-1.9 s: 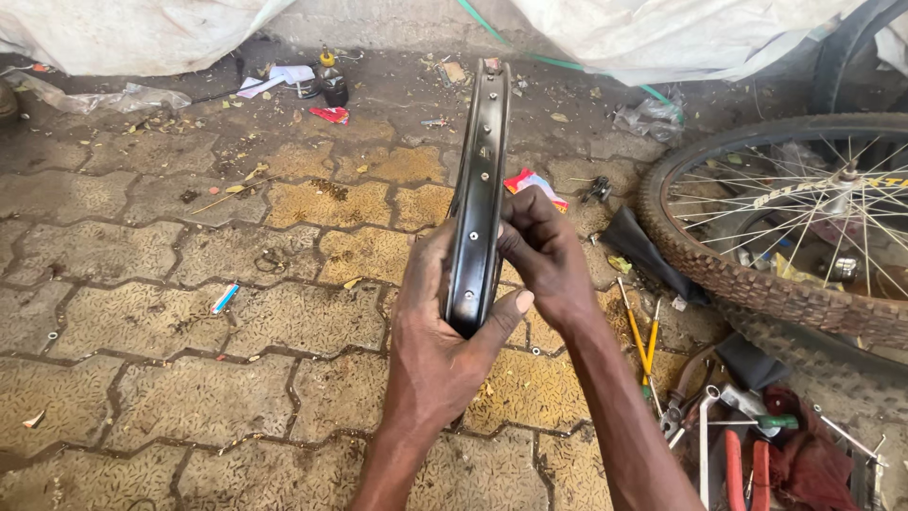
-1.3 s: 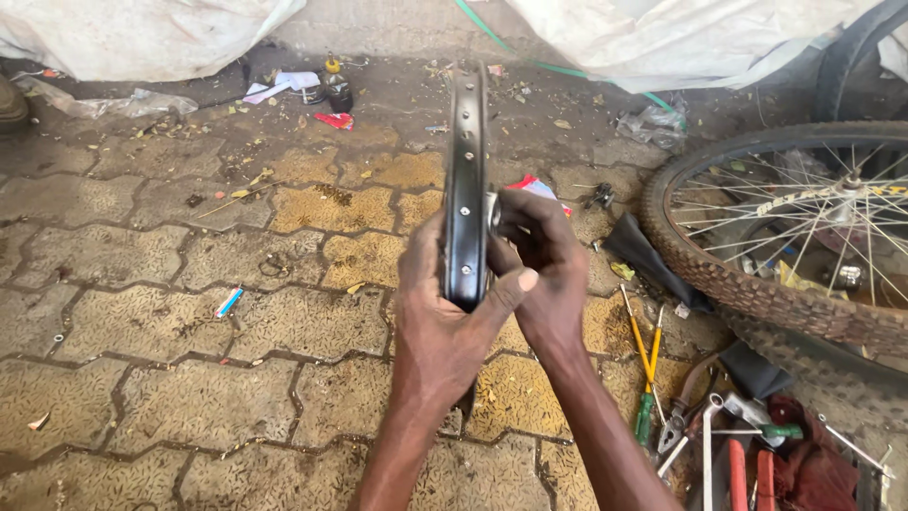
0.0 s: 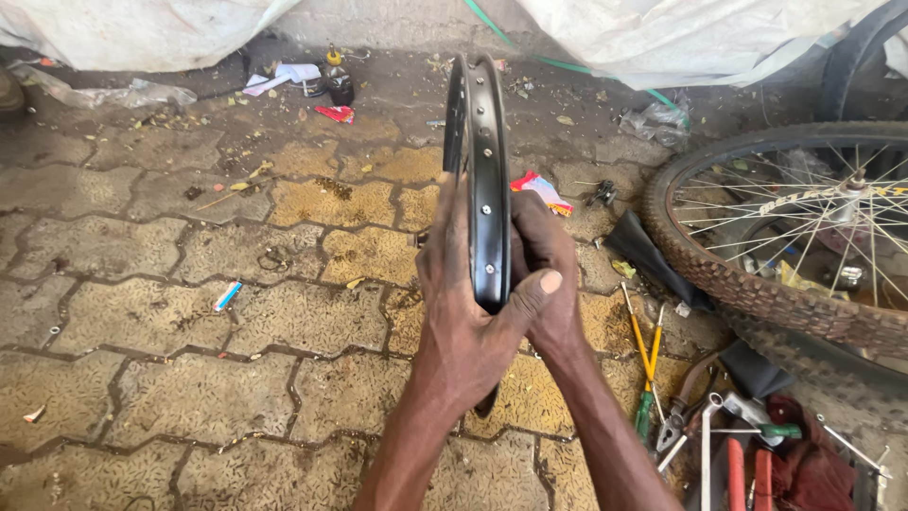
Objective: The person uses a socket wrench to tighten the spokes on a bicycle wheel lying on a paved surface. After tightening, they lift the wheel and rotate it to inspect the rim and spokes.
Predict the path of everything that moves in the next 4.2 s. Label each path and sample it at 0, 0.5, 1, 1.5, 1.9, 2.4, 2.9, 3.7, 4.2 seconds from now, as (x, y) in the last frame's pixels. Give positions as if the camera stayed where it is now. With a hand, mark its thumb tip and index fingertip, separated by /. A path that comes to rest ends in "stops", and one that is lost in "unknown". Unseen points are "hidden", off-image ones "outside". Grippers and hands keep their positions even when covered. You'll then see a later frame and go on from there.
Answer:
small silver spoke wrench: hidden hidden hidden (475, 205) (481, 208) (489, 213) (484, 217) stops
left hand: (549, 289)/(457, 191) (563, 294)/(456, 193) (561, 293)/(474, 189) (424, 226)/(473, 199) (460, 185)/(493, 216) (462, 207)/(495, 211) (467, 200)/(499, 224) (444, 195)/(487, 230) (459, 216)/(492, 233)
right hand: (502, 222)/(484, 216) (509, 222)/(502, 216) (501, 236)/(503, 241) (475, 226)/(494, 212) (479, 246)/(480, 193) (475, 227)/(494, 202) (484, 244)/(486, 196) (473, 241)/(503, 216) (468, 239)/(504, 224)

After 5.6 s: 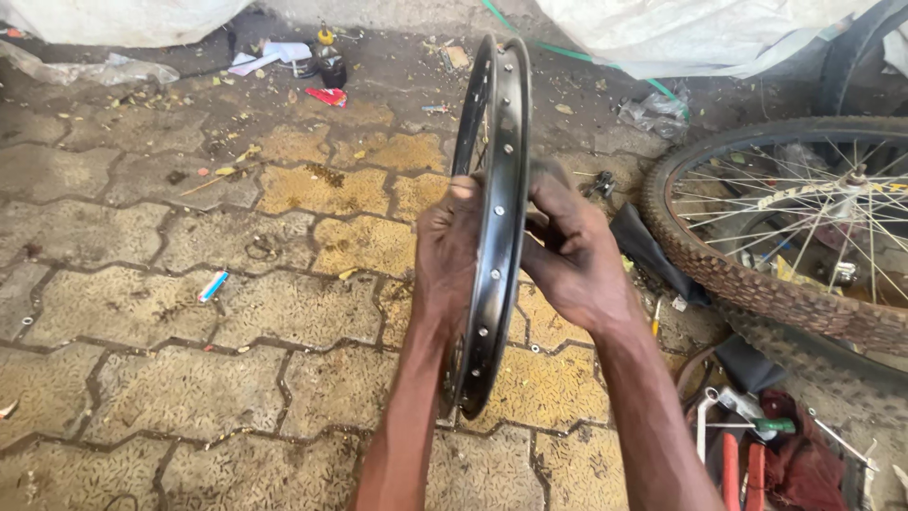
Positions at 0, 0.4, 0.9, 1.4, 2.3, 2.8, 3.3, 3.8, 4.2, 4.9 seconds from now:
black spoked bicycle wheel without tire: (488, 227) (487, 226) (480, 214) (483, 211) (487, 215) (499, 223) (508, 221) (491, 207) (482, 207) (479, 207)
small silver spoke wrench: hidden hidden (521, 176) (505, 187) (474, 210) (496, 206) (504, 208) hidden hidden hidden
left hand: (473, 183)/(512, 211) (458, 174)/(493, 224) (509, 319)/(462, 233) (553, 249)/(469, 158) (549, 265)/(501, 211) (540, 342)/(483, 289) (527, 330)/(471, 256) (510, 203)/(486, 144) (530, 264)/(485, 176) (537, 280)/(456, 192)
right hand: (492, 246)/(483, 200) (492, 222)/(499, 215) (512, 202)/(518, 194) (481, 250)/(472, 217) (492, 211)/(489, 181) (480, 223)/(489, 197) (483, 228)/(490, 202) (524, 215)/(505, 178) (468, 222)/(471, 179) (495, 212)/(500, 201)

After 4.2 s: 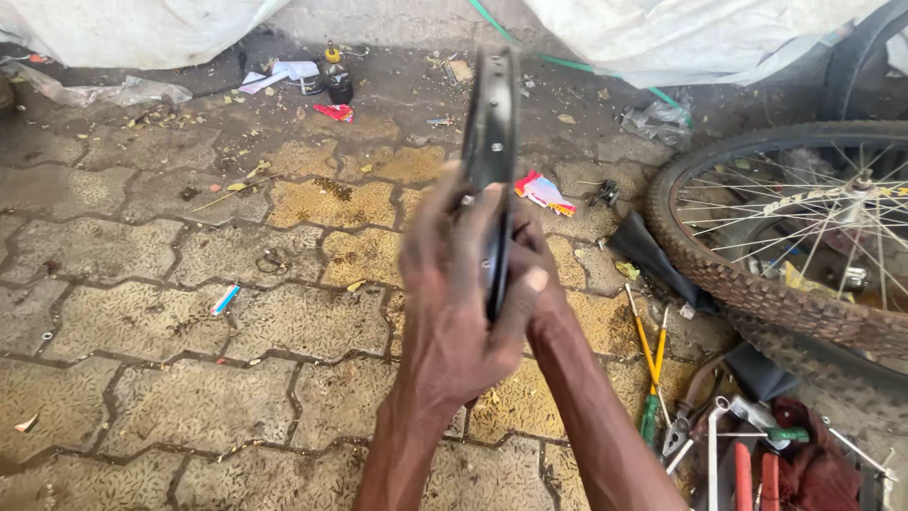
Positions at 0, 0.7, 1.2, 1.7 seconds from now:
left hand: (535, 275)/(490, 191) (542, 290)/(462, 206) (549, 292)/(471, 213) (547, 281)/(459, 202)
right hand: (474, 234)/(476, 192) (501, 224)/(505, 213) (514, 230)/(517, 212) (496, 252)/(482, 216)

